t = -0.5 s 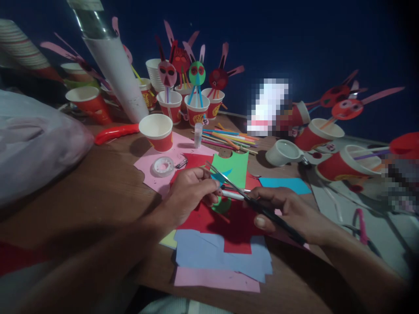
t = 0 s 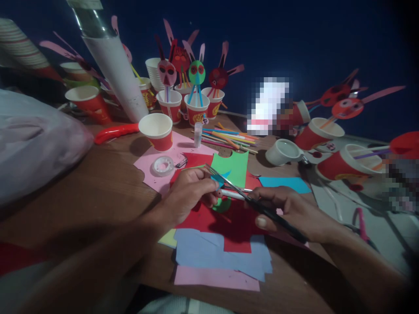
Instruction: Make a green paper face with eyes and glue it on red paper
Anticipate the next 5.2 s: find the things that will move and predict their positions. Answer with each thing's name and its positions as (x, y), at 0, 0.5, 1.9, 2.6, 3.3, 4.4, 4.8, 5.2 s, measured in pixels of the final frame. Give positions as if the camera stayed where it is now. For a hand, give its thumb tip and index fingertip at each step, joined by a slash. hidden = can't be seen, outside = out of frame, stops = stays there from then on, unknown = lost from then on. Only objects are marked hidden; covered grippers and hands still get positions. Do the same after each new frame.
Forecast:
black-handled scissors: (250, 201) (250, 201) (257, 176) (255, 180) (237, 198) (239, 202) (242, 200) (244, 201)
small blue paper cutout: (221, 178) (220, 180) (236, 191) (236, 199) (217, 172) (219, 177) (220, 179) (221, 180)
left hand: (218, 184)/(216, 187) (219, 186)/(218, 189) (241, 199)/(231, 204) (236, 202)/(230, 206) (218, 175)/(215, 180) (220, 179)/(218, 185) (222, 181)/(219, 186) (222, 182)/(218, 188)
right hand: (252, 228)/(250, 214) (251, 226)/(251, 215) (242, 201)/(246, 177) (242, 206)/(243, 182) (241, 223)/(225, 204) (242, 226)/(238, 218) (247, 221)/(240, 215) (251, 223)/(243, 217)

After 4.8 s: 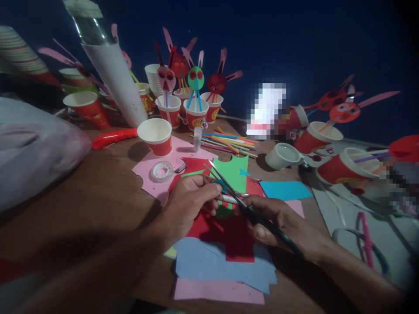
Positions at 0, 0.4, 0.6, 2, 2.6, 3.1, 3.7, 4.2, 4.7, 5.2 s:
black-handled scissors: (244, 208) (247, 208) (248, 208) (263, 211) (266, 213) (265, 181) (254, 190) (258, 189) (262, 189) (254, 182)
small blue paper cutout: (221, 185) (222, 186) (222, 187) (230, 199) (231, 200) (232, 202) (240, 212) (240, 210) (245, 222) (235, 201)
left hand: (223, 188)/(220, 193) (223, 189)/(219, 194) (224, 189)/(219, 196) (229, 198)/(225, 203) (232, 199)/(227, 204) (235, 201)/(226, 209) (241, 214)/(234, 220) (241, 205)/(242, 223) (249, 211)/(242, 214) (238, 194)/(226, 195)
right hand: (251, 231)/(242, 223) (254, 233)/(245, 225) (254, 231)/(247, 224) (271, 241)/(256, 224) (274, 241)/(258, 224) (263, 211)/(256, 193) (248, 225)/(246, 196) (251, 214)/(251, 195) (253, 212)/(254, 188) (237, 210)/(243, 185)

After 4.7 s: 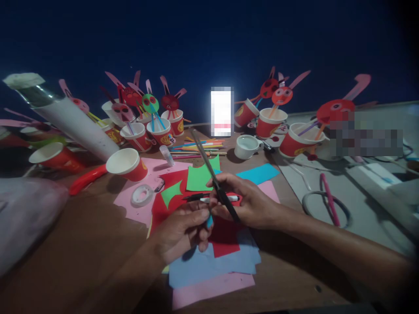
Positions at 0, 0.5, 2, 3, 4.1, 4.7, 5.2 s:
black-handled scissors: (217, 188) (214, 183) (213, 183) (213, 184) (198, 211) stops
small blue paper cutout: (209, 221) (201, 204) (204, 202) (201, 202) (176, 188) stops
left hand: (211, 210)/(210, 213) (200, 198)/(195, 201) (203, 198)/(200, 198) (206, 205)/(203, 210) (180, 189)/(180, 192) (181, 189)/(181, 195) (182, 189)/(181, 197)
right hand: (215, 210)/(211, 189) (204, 212)/(207, 187) (209, 209)/(207, 187) (205, 211)/(206, 189) (197, 235)/(192, 216) (199, 231)/(190, 210) (198, 231)/(191, 212)

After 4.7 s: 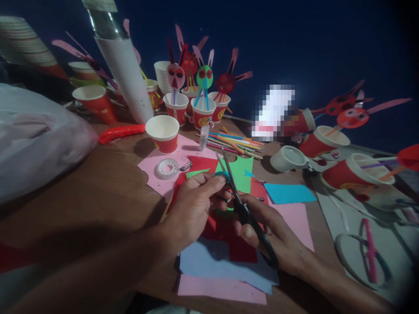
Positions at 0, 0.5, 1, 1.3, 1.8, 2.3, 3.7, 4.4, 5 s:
black-handled scissors: (240, 208) (241, 207) (243, 207) (244, 207) (247, 208) (253, 209) (267, 210) (271, 212) (274, 214)
small blue paper cutout: (221, 176) (221, 176) (222, 176) (222, 177) (222, 178) (225, 181) (232, 190) (235, 195) (237, 198)
left hand: (226, 177)/(224, 183) (227, 177)/(224, 185) (228, 179)/(224, 185) (227, 179)/(225, 185) (228, 180)/(226, 185) (230, 182)/(228, 187) (236, 192)/(234, 197) (238, 195)/(235, 200) (240, 197)/(237, 203)
right hand: (238, 229)/(226, 201) (237, 228)/(226, 203) (242, 229)/(228, 205) (244, 228)/(229, 206) (248, 232)/(237, 215) (256, 229)/(245, 220) (279, 235)/(255, 221) (281, 237)/(264, 226) (282, 240)/(263, 224)

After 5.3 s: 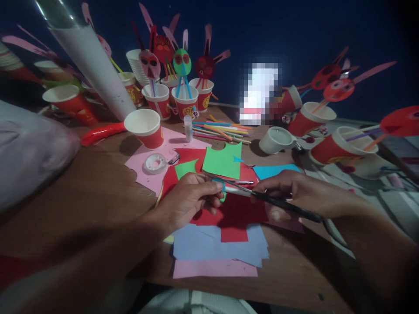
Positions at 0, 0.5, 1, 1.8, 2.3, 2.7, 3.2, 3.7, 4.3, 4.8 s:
black-handled scissors: (260, 195) (260, 180) (258, 177) (255, 196) (255, 197) (255, 199) (255, 197) (259, 185) (263, 162) (266, 153)
small blue paper cutout: (222, 186) (221, 185) (219, 184) (219, 185) (219, 184) (220, 187) (220, 186) (218, 183) (215, 170) (213, 167)
left hand: (225, 185)/(221, 192) (227, 186)/(224, 192) (227, 186)/(225, 189) (224, 188)/(218, 193) (224, 188)/(219, 193) (224, 189)/(219, 197) (226, 188)/(219, 195) (223, 183)/(218, 192) (213, 176)/(216, 176) (207, 165)/(213, 171)
right hand: (268, 217)/(250, 208) (266, 202)/(254, 193) (262, 196)/(249, 184) (263, 219)/(244, 201) (262, 220)/(245, 204) (264, 224)/(242, 204) (264, 222)/(242, 204) (263, 205)/(246, 188) (260, 174)/(255, 156) (278, 164)/(268, 149)

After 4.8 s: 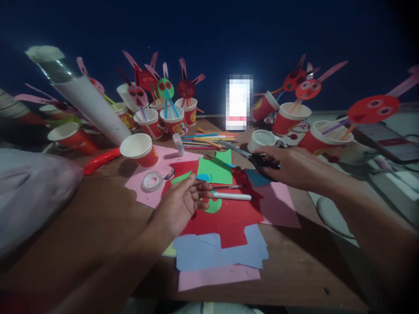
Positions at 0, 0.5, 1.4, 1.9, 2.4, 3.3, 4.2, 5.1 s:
black-handled scissors: (252, 157) (251, 164) stops
small blue paper cutout: (203, 178) (200, 177) (202, 182) (205, 185) (206, 185) (220, 193) (230, 215) (230, 215)
white marker with black cap: (227, 195) (227, 195) (227, 195) (227, 195) (227, 195) hidden (223, 195) (220, 183)
thin dark pen: (225, 187) (225, 187) (225, 187) (225, 187) (225, 187) hidden (217, 186) (211, 176)
left hand: (197, 177)/(203, 182) (198, 179)/(200, 181) (202, 180)/(198, 181) (205, 183)/(201, 185) (207, 184)/(202, 184) (216, 191)/(213, 192) (203, 226)/(206, 230) (203, 222)/(205, 225)
right hand: (263, 166)/(253, 153) (270, 167)/(257, 160) (266, 169)/(253, 160) (263, 168)/(255, 160) (253, 166)/(248, 163) (226, 195)/(227, 200) (235, 197)/(236, 194) (232, 183)/(233, 184)

